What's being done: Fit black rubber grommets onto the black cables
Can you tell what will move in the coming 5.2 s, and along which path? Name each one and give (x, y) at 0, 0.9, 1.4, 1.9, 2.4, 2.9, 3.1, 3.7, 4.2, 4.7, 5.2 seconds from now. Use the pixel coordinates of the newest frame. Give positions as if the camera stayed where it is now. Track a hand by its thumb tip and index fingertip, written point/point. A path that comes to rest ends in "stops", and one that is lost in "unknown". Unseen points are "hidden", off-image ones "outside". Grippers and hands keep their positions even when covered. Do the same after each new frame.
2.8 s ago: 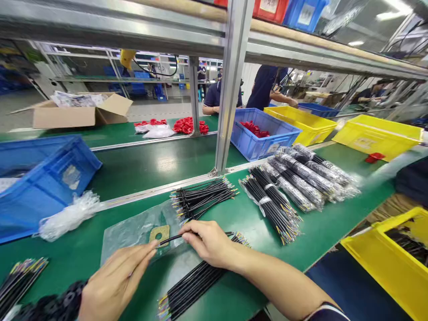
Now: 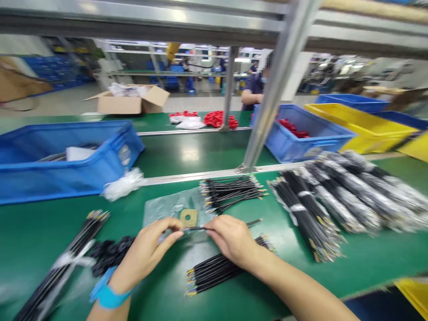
black cable with colored wire ends: (221, 227) (230, 228) (230, 229) (225, 237) (229, 235) (234, 237) (231, 243) (227, 251) (228, 252) (229, 252) (241, 198)
black rubber grommet: hidden (142, 228) (156, 213) (177, 222) (178, 226) (191, 234) (192, 242) (190, 251) (191, 256) (197, 254) (221, 202)
left hand: (181, 228)/(182, 227) (144, 234)/(146, 231) (161, 220)/(160, 208) (175, 226)/(182, 215) (184, 231)/(185, 221) (199, 245)/(197, 229) (201, 254)/(199, 237) (199, 269)/(200, 244) (198, 274)/(201, 249) (204, 264)/(207, 245) (127, 222)/(122, 215)
right hand: (209, 231)/(206, 228) (207, 228)/(205, 225) (217, 221)/(203, 218) (216, 234)/(202, 229) (224, 232)/(202, 232) (222, 241)/(202, 235) (209, 243)/(204, 242) (205, 248)/(201, 252) (203, 250)/(200, 258) (201, 249)/(197, 254) (228, 200)/(225, 196)

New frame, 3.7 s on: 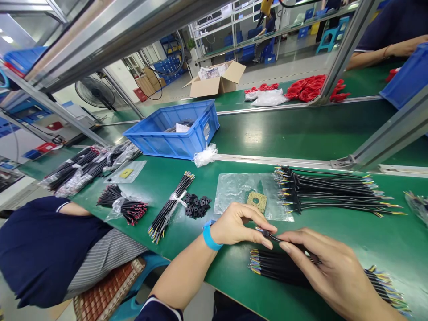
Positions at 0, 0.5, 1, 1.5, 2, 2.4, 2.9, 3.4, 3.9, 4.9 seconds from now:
black cable with colored wire ends: (321, 260) (322, 262) (323, 262) (347, 202) hidden hidden hidden hidden hidden hidden
black rubber grommet: (265, 234) (268, 240) (274, 241) (306, 196) hidden hidden hidden hidden hidden hidden
black rubber grommet: hidden hidden hidden hidden hidden hidden (217, 189) (229, 192) (237, 189) (255, 198)
left hand: (279, 258)/(276, 232) (278, 262)/(278, 238) (283, 256)/(285, 238) (206, 184)/(203, 178) (207, 199)/(205, 199) (212, 199)/(212, 200) (226, 197)/(224, 189) (229, 198)/(235, 186) (237, 195)/(238, 187) (254, 197)/(263, 201)
right hand: (287, 241)/(279, 241) (283, 242)/(278, 247) (280, 239)/(273, 240) (320, 198)/(313, 191) (296, 226)/(292, 219) (275, 254)/(280, 259) (278, 269)/(281, 275) (283, 218)/(276, 210) (293, 218)/(278, 210) (306, 227)/(279, 211)

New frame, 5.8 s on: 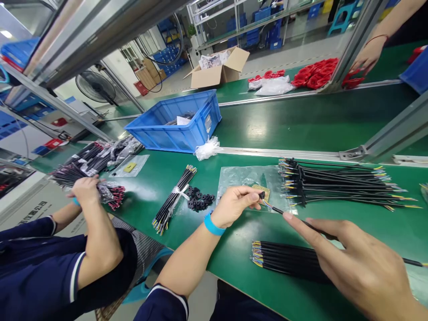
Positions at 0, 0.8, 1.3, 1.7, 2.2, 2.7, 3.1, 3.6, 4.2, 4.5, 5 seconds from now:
black cable with colored wire ends: (341, 239) (342, 237) (330, 238) (330, 247) (327, 251) (358, 202) (342, 186) hidden hidden hidden hidden
black rubber grommet: (261, 194) (263, 200) (273, 213) (278, 229) (282, 233) (315, 196) (305, 179) hidden hidden hidden hidden
black rubber grommet: hidden (223, 197) (223, 197) (223, 197) (223, 197) (223, 197) (223, 194) (229, 187) stops
left hand: (263, 194)/(265, 197) (262, 197)/(268, 201) (284, 225)/(278, 213) (291, 245)/(286, 225) (292, 247)/(291, 226) (221, 192)/(217, 186) (225, 197)/(229, 195) (233, 191)/(235, 187) stops
right hand: (325, 233)/(290, 215) (321, 226)/(293, 213) (303, 227)/(296, 221) (294, 233)/(284, 229) (287, 231)/(291, 250) (328, 203)/(321, 192) (317, 183)/(311, 175) (290, 247)/(287, 244) (283, 244)/(286, 251) (282, 245)/(284, 253) (287, 267)/(285, 264)

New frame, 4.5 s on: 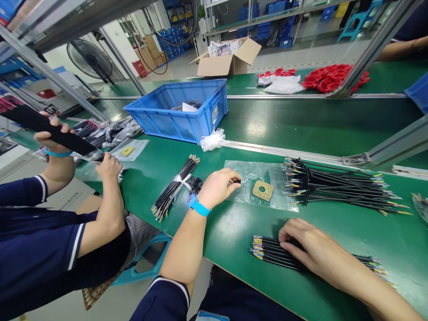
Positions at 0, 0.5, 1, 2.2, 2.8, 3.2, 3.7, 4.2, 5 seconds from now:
black cable with colored wire ends: hidden hidden hidden (322, 225) (318, 226) (325, 228) (336, 235) (339, 237) (336, 235)
black rubber grommet: (236, 180) (237, 181) (238, 181) (241, 183) (260, 183) (267, 189) (281, 208) (289, 217) (293, 219)
left hand: (238, 186)/(240, 181) (239, 186)/(241, 182) (239, 186)/(240, 182) (242, 187)/(244, 183) (263, 187)/(259, 181) (273, 196)/(266, 189) (288, 217)/(281, 206) (295, 225)/(288, 216) (287, 227)/(284, 214)
right hand: (281, 239)/(282, 247) (285, 260)/(284, 257) (287, 261)/(287, 265) (295, 210)/(280, 200) (301, 214)/(291, 198) (302, 217)/(290, 201) (300, 217)/(300, 213) (296, 221)/(290, 219) (303, 222)/(298, 220)

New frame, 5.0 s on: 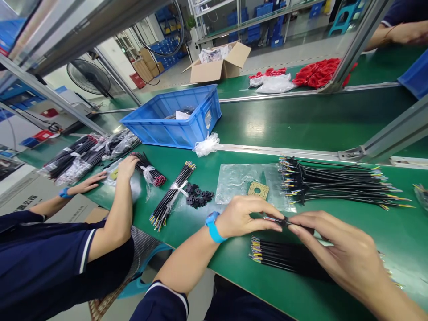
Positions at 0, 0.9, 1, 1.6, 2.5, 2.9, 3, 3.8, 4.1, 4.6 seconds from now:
black cable with colored wire ends: (324, 237) (327, 216) (328, 214) (346, 225) stops
black cable with colored wire ends: hidden hidden hidden hidden hidden (302, 229) (301, 221) (311, 234) (313, 232) (337, 240)
black rubber grommet: (285, 222) (303, 212) (304, 211) (303, 215) stops
black rubber grommet: hidden hidden hidden hidden (224, 177) (232, 177) (234, 178) (247, 188) (253, 195) (263, 207)
left hand: (281, 230)/(277, 216) (209, 187)/(208, 187) (212, 194)/(211, 190) (217, 181)/(217, 178) (229, 181)/(229, 173) (237, 184)/(234, 173) (239, 185)/(236, 175) (251, 198)/(248, 183) (257, 205)/(254, 189) (273, 220)/(266, 205)

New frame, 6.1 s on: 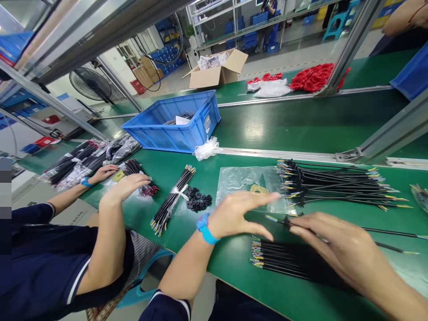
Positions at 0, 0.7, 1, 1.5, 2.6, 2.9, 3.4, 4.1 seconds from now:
black cable with colored wire ends: (341, 235) (334, 214) stops
black cable with colored wire ends: hidden hidden hidden (309, 232) (311, 227) (312, 234) (318, 228) (322, 236)
black rubber grommet: (287, 222) (303, 212) stops
black rubber grommet: hidden hidden hidden hidden (244, 187) (256, 191) (261, 195) (270, 205)
left hand: (273, 235)/(273, 194) (211, 191)/(210, 189) (201, 184)/(200, 184) (211, 199)/(210, 197) (244, 194)/(247, 184) (259, 199)/(258, 186) (265, 204)/(263, 191) (273, 208)/(274, 201)
right hand: (298, 226)/(291, 224) (294, 238)/(290, 233) (283, 244)/(283, 245) (284, 224)/(279, 217) (292, 217)/(275, 202) (292, 223)/(277, 209) (296, 218)/(285, 201) (303, 226)/(291, 208)

